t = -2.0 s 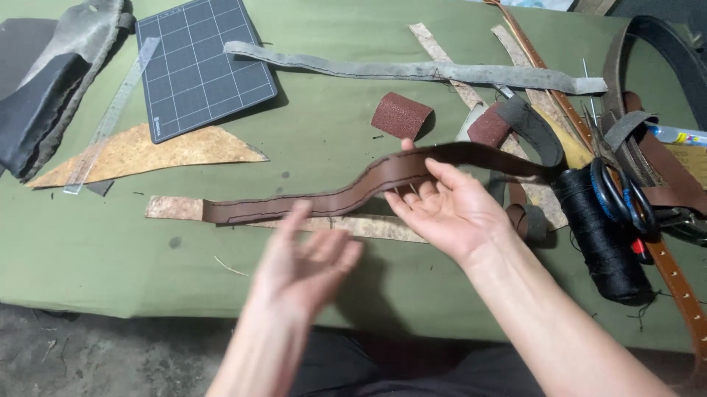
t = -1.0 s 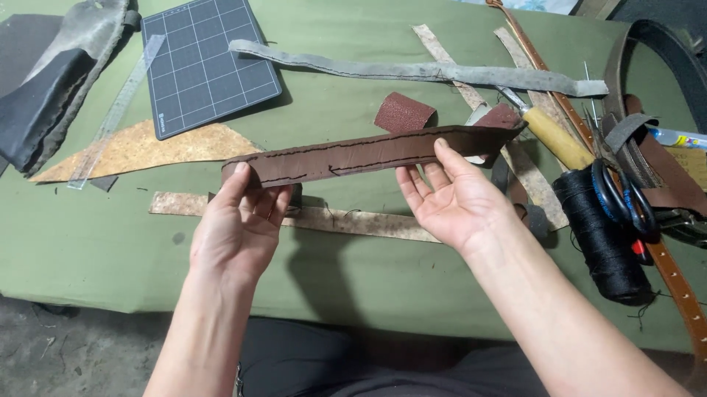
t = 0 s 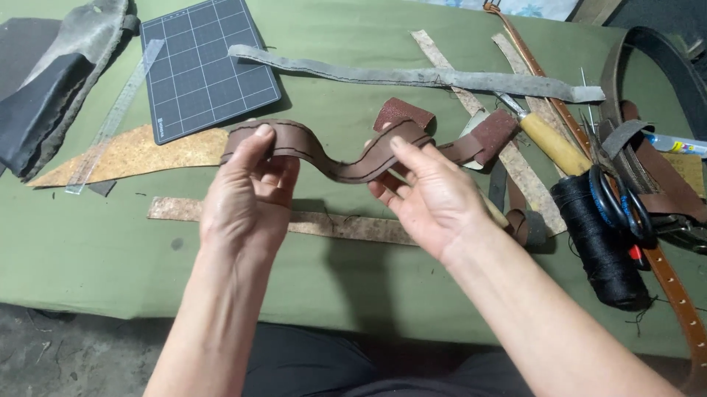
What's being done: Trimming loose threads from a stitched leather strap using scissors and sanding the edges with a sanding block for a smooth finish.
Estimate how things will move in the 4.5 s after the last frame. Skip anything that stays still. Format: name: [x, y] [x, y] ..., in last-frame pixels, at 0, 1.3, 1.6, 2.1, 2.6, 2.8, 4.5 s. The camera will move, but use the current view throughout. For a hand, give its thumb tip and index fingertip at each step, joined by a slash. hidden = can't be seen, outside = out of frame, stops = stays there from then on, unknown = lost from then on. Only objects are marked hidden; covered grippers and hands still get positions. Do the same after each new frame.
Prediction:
brown stitched leather strap: [345, 171] [339, 134] [334, 127] [330, 132] [336, 131] [337, 132] [217, 161]
left hand: [270, 128]/[255, 136] [334, 148]/[326, 157] [329, 146]/[326, 153] [341, 149]/[327, 160] [353, 144]/[359, 149] [356, 146]/[351, 146] [46, 153]/[41, 161]
right hand: [390, 140]/[418, 142] [427, 109]/[434, 114] [421, 113]/[387, 150] [350, 146]/[350, 144] [359, 140]/[361, 148] [364, 139]/[361, 146] [422, 192]/[404, 168]

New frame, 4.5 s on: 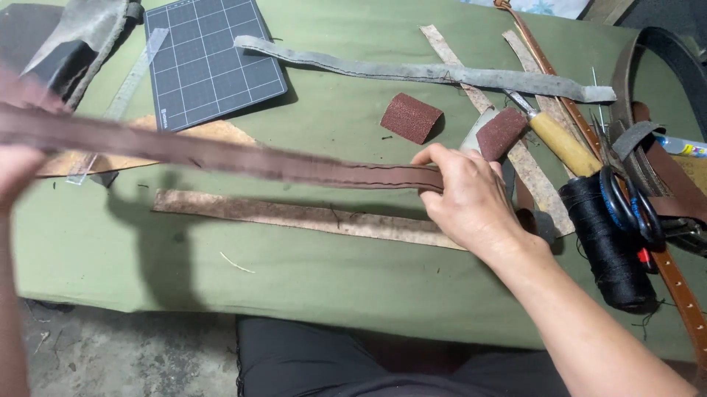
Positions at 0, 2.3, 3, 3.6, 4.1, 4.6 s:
brown stitched leather strap: [221, 156] [243, 195] stops
small wooden-handled awl: [491, 194] [491, 194] [471, 186] [472, 179] [465, 185] [471, 190]
left hand: [46, 144]/[41, 152] [396, 234]/[394, 228] [390, 240]/[392, 230] stops
right hand: [430, 192]/[412, 168] [630, 80]/[619, 65] [469, 206]/[485, 189] [477, 176]/[478, 180] [472, 184]/[481, 172] [483, 170]/[510, 154]

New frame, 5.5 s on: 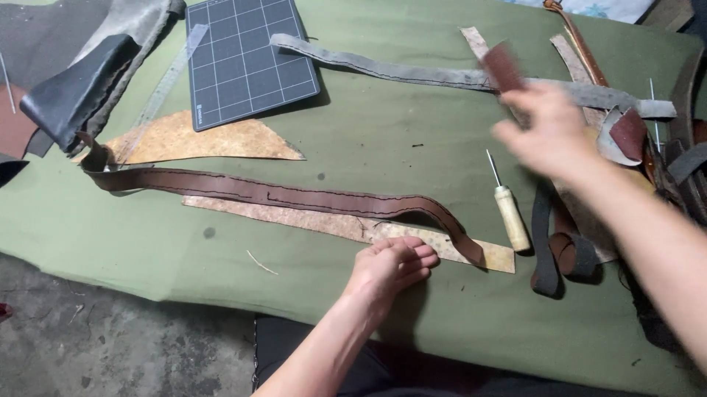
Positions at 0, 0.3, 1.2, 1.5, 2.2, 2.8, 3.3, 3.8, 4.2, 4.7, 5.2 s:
red sandpaper with tan backing: [504, 69] [596, 112] [596, 112] [596, 112] [596, 112] [570, 107] [638, 50] [430, 185] [438, 204] [460, 165] [401, 201]
mottled tan strip: [519, 114] [519, 114] hidden hidden [449, 128] [448, 143] [460, 116] [485, 143] [487, 147] [485, 146] [476, 140]
left hand: [411, 255]/[421, 243] [409, 258]/[421, 244] [418, 252]/[419, 238] [421, 244]/[423, 230] [425, 210]/[426, 223] [402, 245]/[406, 232] [409, 236]/[409, 220] [393, 232]/[397, 226] [399, 236]/[396, 224] [395, 239]/[394, 218] [394, 233]/[392, 212]
right hand: [503, 129]/[506, 101] [578, 153]/[594, 143] unknown

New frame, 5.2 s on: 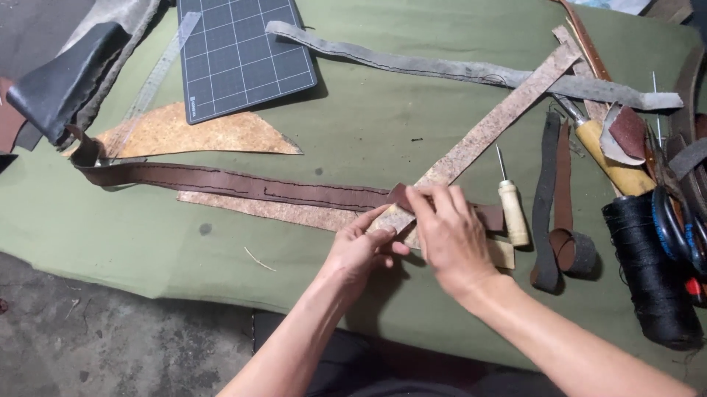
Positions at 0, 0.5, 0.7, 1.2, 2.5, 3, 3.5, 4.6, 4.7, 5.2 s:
brown stitched leather strap: [270, 190] [270, 190] [270, 190] [270, 190] [270, 190] [290, 188] [298, 194] [237, 184] stops
small wooden-handled awl: [509, 198] [509, 198] [509, 198] hidden [516, 196] [606, 189] [590, 176] stops
red sandpaper with tan backing: [404, 198] [430, 171] [430, 185] [442, 163] [508, 183] [634, 142] [492, 163] [510, 177] [509, 177] [463, 176]
mottled tan strip: [481, 137] [481, 135] [481, 137] [484, 134] [488, 125] [511, 120] [505, 129] [505, 134] [504, 134] [492, 123]
left hand: [395, 230]/[393, 209] [393, 228]/[394, 205] [393, 227]/[393, 207] [394, 226]/[395, 206] [451, 215]/[450, 200] [464, 214]/[451, 212] [445, 195]/[450, 191] [455, 250]/[441, 247] [458, 248]/[444, 247] [428, 221]/[428, 221]
right hand: [424, 217]/[410, 194] [438, 199]/[418, 170] [452, 203]/[423, 178] [456, 183]/[447, 145] [499, 199]/[516, 183] [619, 152]/[644, 140] [480, 164]/[492, 161] [494, 201]/[489, 185] [501, 202]/[492, 185] [468, 211]/[453, 187]

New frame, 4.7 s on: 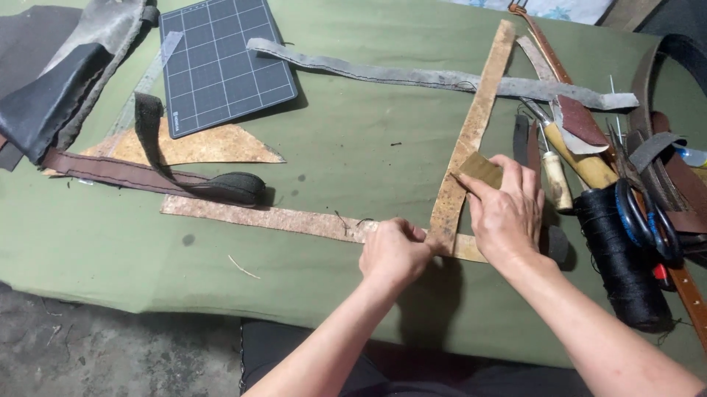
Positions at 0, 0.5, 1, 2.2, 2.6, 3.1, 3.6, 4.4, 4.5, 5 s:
red sandpaper with tan backing: [478, 173] [436, 175] [414, 202] [402, 210] [420, 183] [430, 186] [430, 186] [433, 183] [435, 183] [442, 175]
mottled tan strip: [472, 133] [460, 124] [455, 128] [454, 127] [456, 123] [451, 130] [451, 130] [454, 125] stops
left hand: [434, 244]/[423, 245] [406, 220]/[407, 221] [400, 226]/[403, 212] [403, 226]/[405, 210] [396, 216]/[395, 204] [306, 89]/[319, 85] [203, 73]/[205, 50] [398, 221]/[387, 231] [403, 218]/[393, 228] [398, 218]/[356, 209]
right hand: [474, 198]/[465, 183] [444, 208]/[428, 187] [443, 227]/[406, 203] [433, 232]/[399, 214] [417, 218]/[401, 154] outside outside/[124, 337] [444, 193]/[474, 144] [443, 195]/[473, 137] [442, 195]/[457, 179]

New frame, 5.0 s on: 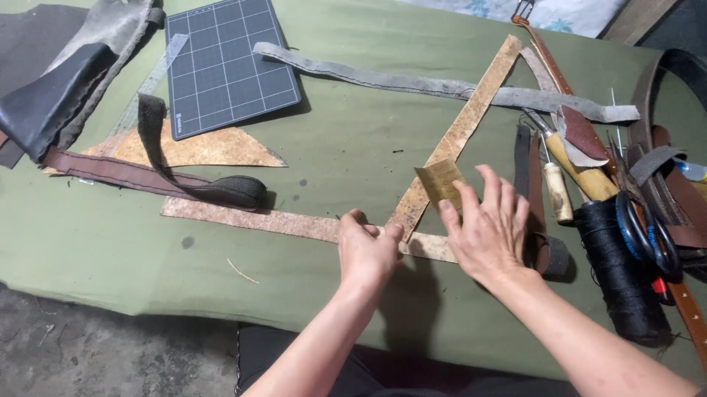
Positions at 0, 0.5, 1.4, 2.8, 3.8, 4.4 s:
red sandpaper with tan backing: [442, 184] [446, 173] [399, 227] [410, 202] [396, 232] [402, 224]
left hand: [398, 226]/[356, 216] [404, 236]/[391, 226] [393, 239]/[402, 220] [393, 242]/[398, 217] [387, 234]/[399, 216] [394, 238]/[396, 216]
right hand: [442, 204]/[457, 188] [449, 198]/[452, 182] [436, 254]/[394, 222] [435, 238]/[400, 207] [440, 259]/[401, 224] [444, 250]/[406, 213]

